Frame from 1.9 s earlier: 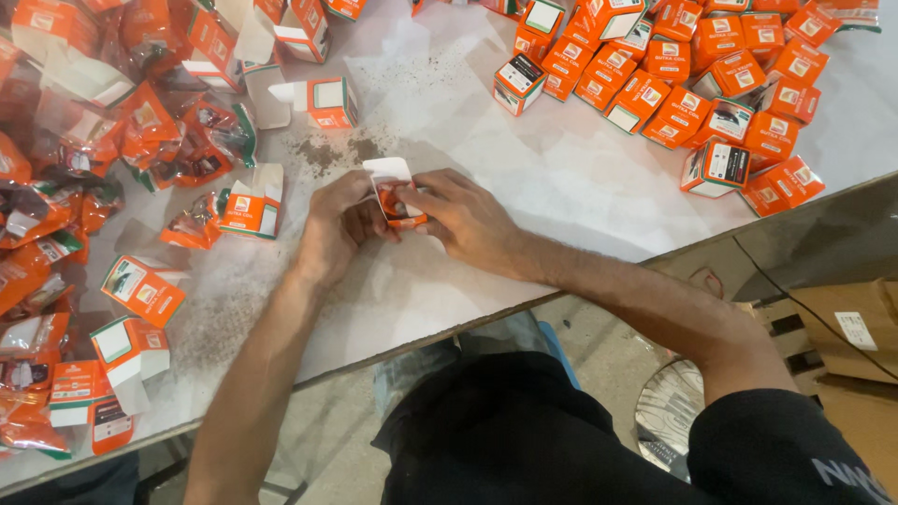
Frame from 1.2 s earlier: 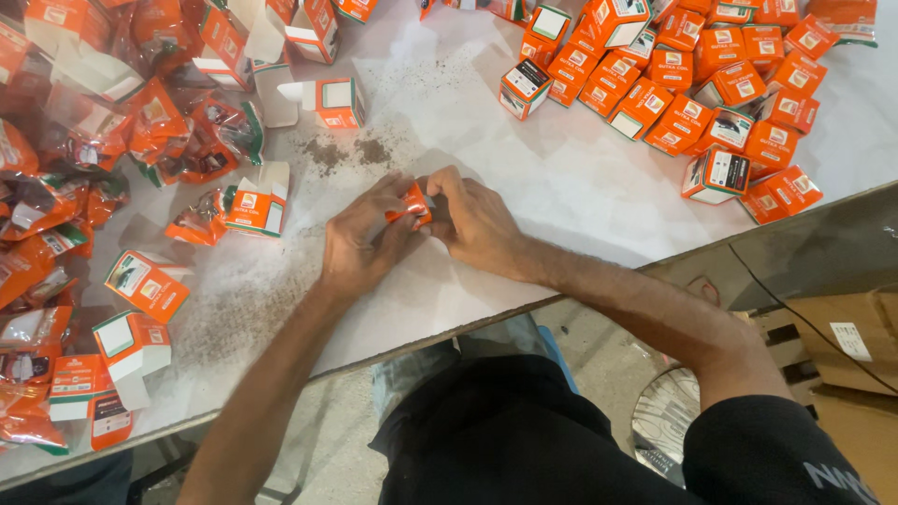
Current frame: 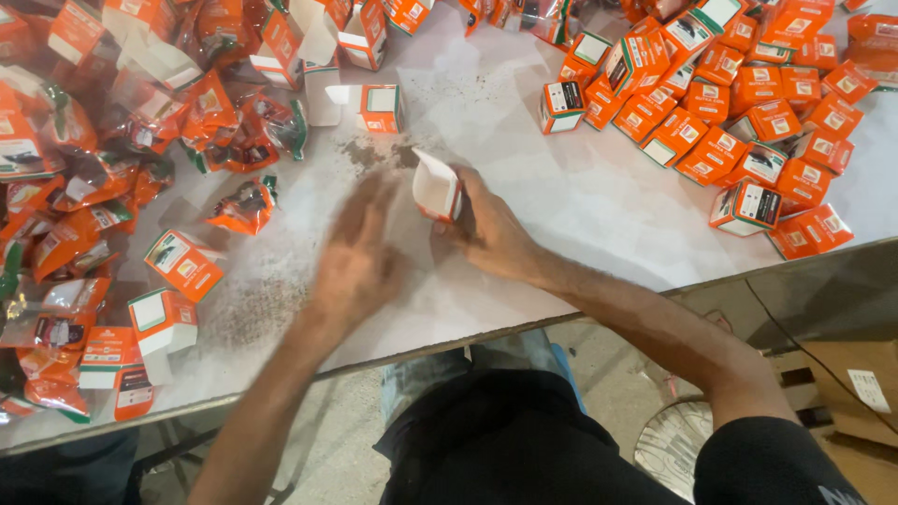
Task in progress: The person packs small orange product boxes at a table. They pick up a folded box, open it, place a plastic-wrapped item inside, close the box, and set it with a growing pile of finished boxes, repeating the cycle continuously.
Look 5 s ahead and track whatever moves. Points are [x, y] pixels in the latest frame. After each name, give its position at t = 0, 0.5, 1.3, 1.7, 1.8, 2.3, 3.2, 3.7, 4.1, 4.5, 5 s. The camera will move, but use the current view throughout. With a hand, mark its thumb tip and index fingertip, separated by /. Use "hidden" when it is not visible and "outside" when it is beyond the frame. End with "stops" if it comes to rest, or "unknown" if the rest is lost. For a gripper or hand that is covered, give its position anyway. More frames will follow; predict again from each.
orange product box: [438, 191] [432, 214] [426, 209] [426, 212] [425, 208] [432, 213] [432, 214] [605, 31] hidden hidden hidden
orange product box: [380, 108] [380, 108] [380, 108] [380, 108] [380, 108] [380, 108] [380, 108] [395, 107] [436, 179] [433, 203] [428, 200]
orange plastic-wrapped item: [244, 206] [394, 207] [433, 211] [427, 218] [423, 215] hidden hidden hidden hidden hidden hidden
orange plastic-wrapped item: [276, 122] [276, 122] [276, 122] [276, 122] [276, 122] [276, 122] [276, 122] [276, 122] [278, 117] [394, 186] [439, 213]
left hand: [378, 243]/[372, 183] [399, 233]/[371, 202] [422, 203]/[415, 176] [414, 208]/[428, 193] [407, 204]/[424, 195] [430, 229]/[432, 200] [429, 245]/[424, 233] [398, 138]/[404, 95] [295, 154]/[301, 109] [398, 214]/[387, 190] [431, 215]/[433, 194]
right hand: [433, 230]/[436, 170] [440, 242]/[444, 196] [439, 245]/[443, 186] [447, 247]/[429, 198] [449, 243]/[430, 199] [454, 233]/[448, 210] [441, 241]/[437, 189] [465, 177]/[494, 106] [436, 211]/[452, 155] [440, 241]/[441, 191] [443, 239]/[440, 187]

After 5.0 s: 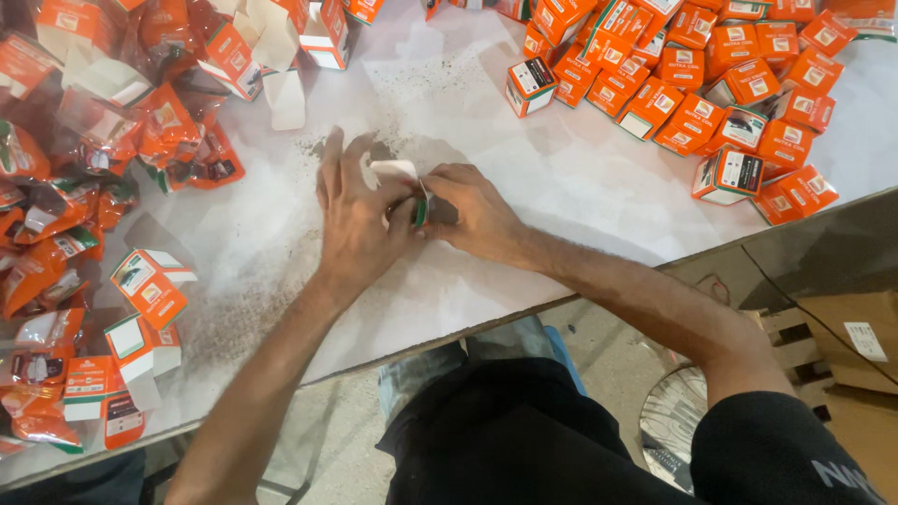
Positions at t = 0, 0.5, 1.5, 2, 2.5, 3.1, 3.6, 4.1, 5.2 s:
orange product box: [403, 196] [397, 191] [413, 200] [409, 207] [488, 92] hidden hidden hidden hidden
orange product box: [272, 34] [272, 34] [272, 34] [272, 34] [272, 34] [414, 184] [410, 171] [410, 200] [399, 201]
orange plastic-wrapped item: [205, 163] [205, 163] [205, 163] [205, 163] [205, 163] [205, 163] [283, 172] [334, 159] [406, 201]
orange plastic-wrapped item: [166, 126] [166, 126] [166, 126] [166, 126] [166, 126] [166, 126] [199, 162] [242, 180] [242, 180]
left hand: [407, 211]/[406, 190] [403, 190]/[401, 173] [413, 220]/[408, 205] [398, 234]/[399, 213] [361, 155]/[341, 136] [336, 191]/[342, 175] [283, 212]/[272, 161] [353, 188]/[333, 164] [405, 207]/[392, 185]
right hand: [423, 234]/[413, 181] [434, 225]/[409, 179] [424, 226]/[430, 186] [425, 227]/[416, 205] [474, 145]/[493, 104] [412, 208]/[409, 147] [412, 209]/[421, 138] [427, 228]/[419, 174] [425, 235]/[416, 179]

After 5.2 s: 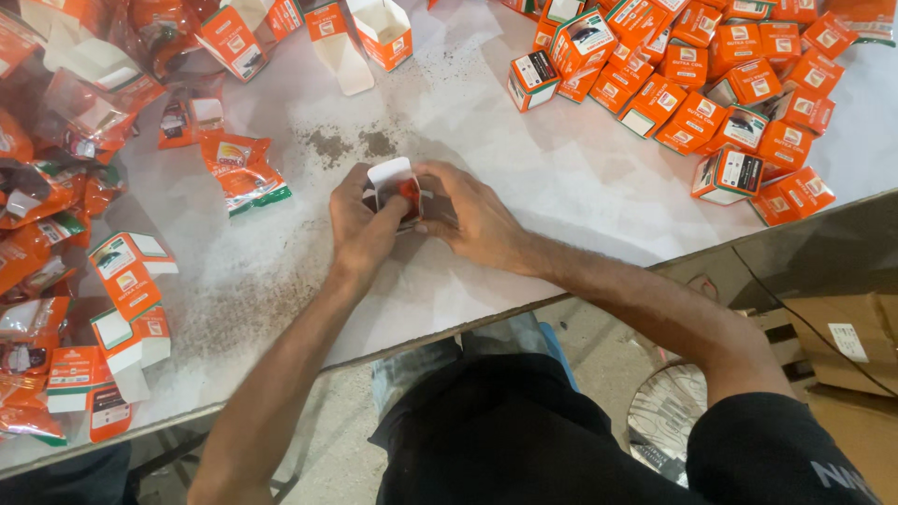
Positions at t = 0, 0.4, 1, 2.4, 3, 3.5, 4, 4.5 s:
orange product box: [397, 194] [394, 203] [407, 220] [508, 18] stops
orange product box: [328, 28] [328, 28] [328, 28] [399, 192] [420, 201] [403, 197] [402, 194] [399, 190]
orange plastic-wrapped item: [243, 171] [243, 171] [243, 171] [243, 171] [395, 217] [405, 202] [405, 199] hidden
left hand: [402, 200]/[389, 177] [373, 199]/[383, 198] [402, 235]/[401, 210] [318, 171]/[303, 148] [400, 220]/[389, 211] [400, 197]/[390, 181] [401, 198]/[401, 180] [400, 193]/[392, 184]
right hand: [423, 229]/[414, 172] [420, 233]/[400, 194] [426, 230]/[425, 187] [410, 222]/[405, 166] [421, 231]/[415, 184] [422, 235]/[411, 179] [423, 231]/[417, 164] [428, 230]/[410, 190]

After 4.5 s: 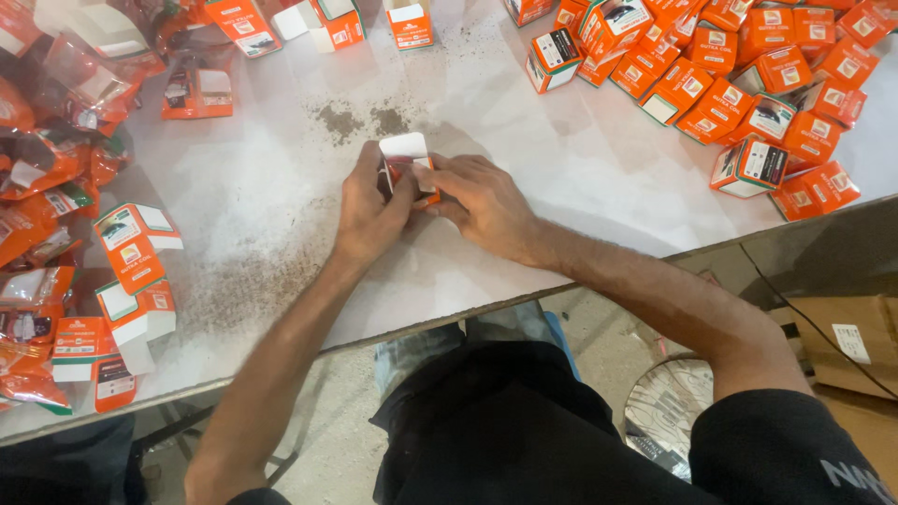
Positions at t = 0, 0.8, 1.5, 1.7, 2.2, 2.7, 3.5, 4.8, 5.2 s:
orange product box: [408, 171] [419, 188] [417, 188] [574, 17] [478, 42] stops
orange product box: [410, 21] [410, 21] [410, 21] [410, 21] [454, 131] [430, 167] [426, 150] [420, 165] [426, 167]
orange plastic-wrapped item: [198, 91] [198, 91] [198, 91] [198, 91] [198, 91] [292, 110] [439, 157] hidden hidden
left hand: [410, 174]/[402, 164] [423, 212]/[418, 185] [414, 214]/[416, 189] [398, 140]/[392, 87] [375, 134]/[395, 97] [292, 109]/[280, 105] [441, 173]/[433, 158] [414, 161]/[423, 137] [423, 191]/[424, 164]
right hand: [436, 213]/[420, 171] [438, 211]/[441, 168] [437, 210]/[420, 157] [491, 117]/[548, 46] [451, 169]/[462, 103] [437, 201]/[431, 146] [434, 201]/[435, 136] [440, 195]/[434, 158] [438, 195]/[450, 158]

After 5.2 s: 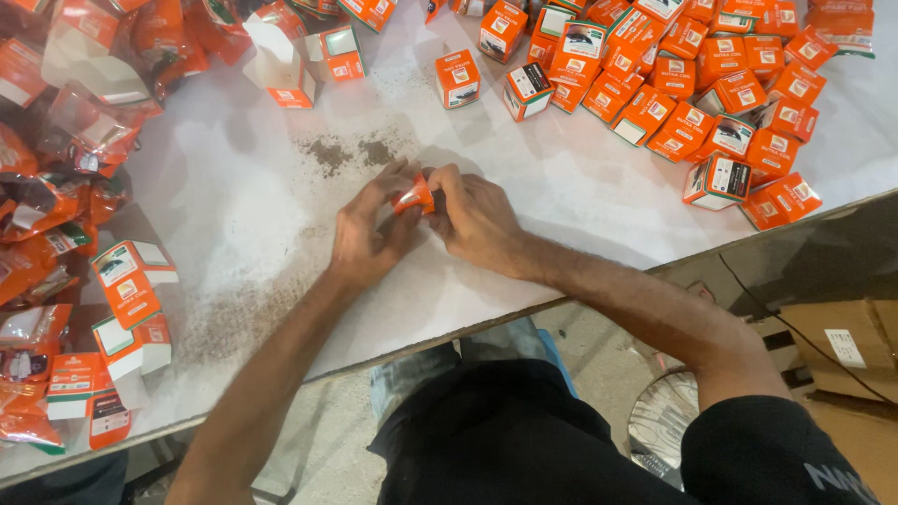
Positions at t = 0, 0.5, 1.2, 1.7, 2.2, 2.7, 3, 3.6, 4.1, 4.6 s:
orange product box: [283, 73] [283, 73] [417, 163] [409, 192] [400, 186] [398, 195] [400, 196] [409, 204] [412, 206] [456, 85]
orange plastic-wrapped item: hidden hidden hidden [269, 121] [409, 195] [404, 202] [396, 197] hidden hidden hidden
left hand: [411, 216]/[412, 191] [391, 200]/[387, 174] [235, 54]/outside [290, 127]/[268, 96] [414, 224]/[407, 194] [400, 194]/[387, 177] [390, 200]/[405, 186] [409, 215]/[410, 189] [419, 236]/[408, 215] [378, 229]/[368, 204]
right hand: [426, 219]/[436, 184] [433, 192]/[434, 133] [416, 199]/[424, 136] [423, 221]/[416, 164] [428, 234]/[414, 182] [423, 234]/[418, 176] [428, 231]/[412, 191] [424, 226]/[430, 186] [425, 231]/[424, 179] [450, 112]/[467, 57]

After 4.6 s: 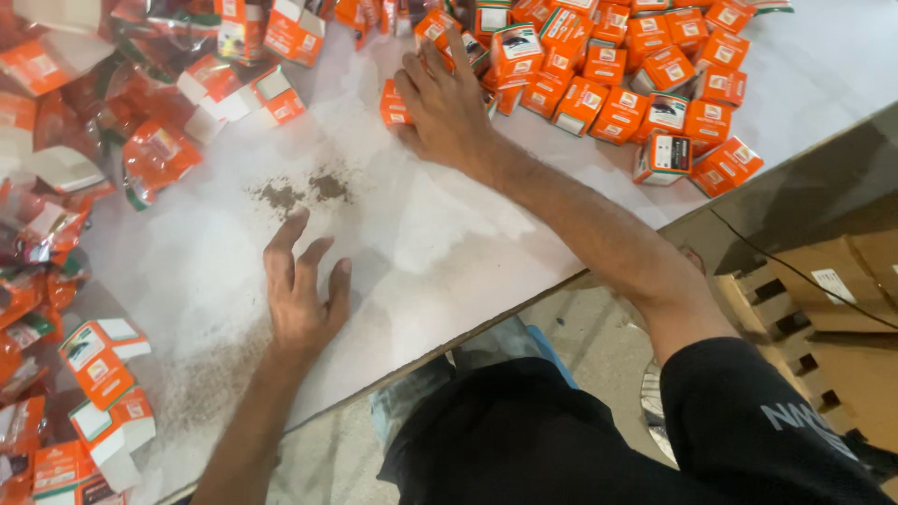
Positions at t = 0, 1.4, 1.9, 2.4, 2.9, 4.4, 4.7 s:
orange product box: [278, 95] hidden [334, 180] [352, 199] [359, 207] [354, 198] [364, 200]
orange plastic-wrapped item: [159, 159] [159, 159] [159, 159] [180, 153] [315, 217] hidden hidden
left hand: [342, 260]/[327, 239] [348, 124]/[307, 67] [315, 155]/[320, 137] [192, 173]/[143, 113] [342, 225]/[299, 206] [354, 193]/[347, 183] [375, 225]/[362, 199]
right hand: [396, 130]/[402, 76] [621, 157]/[689, 109] [404, 197]/[360, 153] [375, 231]/[359, 173] [386, 238]/[369, 192] [385, 227]/[372, 195] [387, 223]/[380, 175]

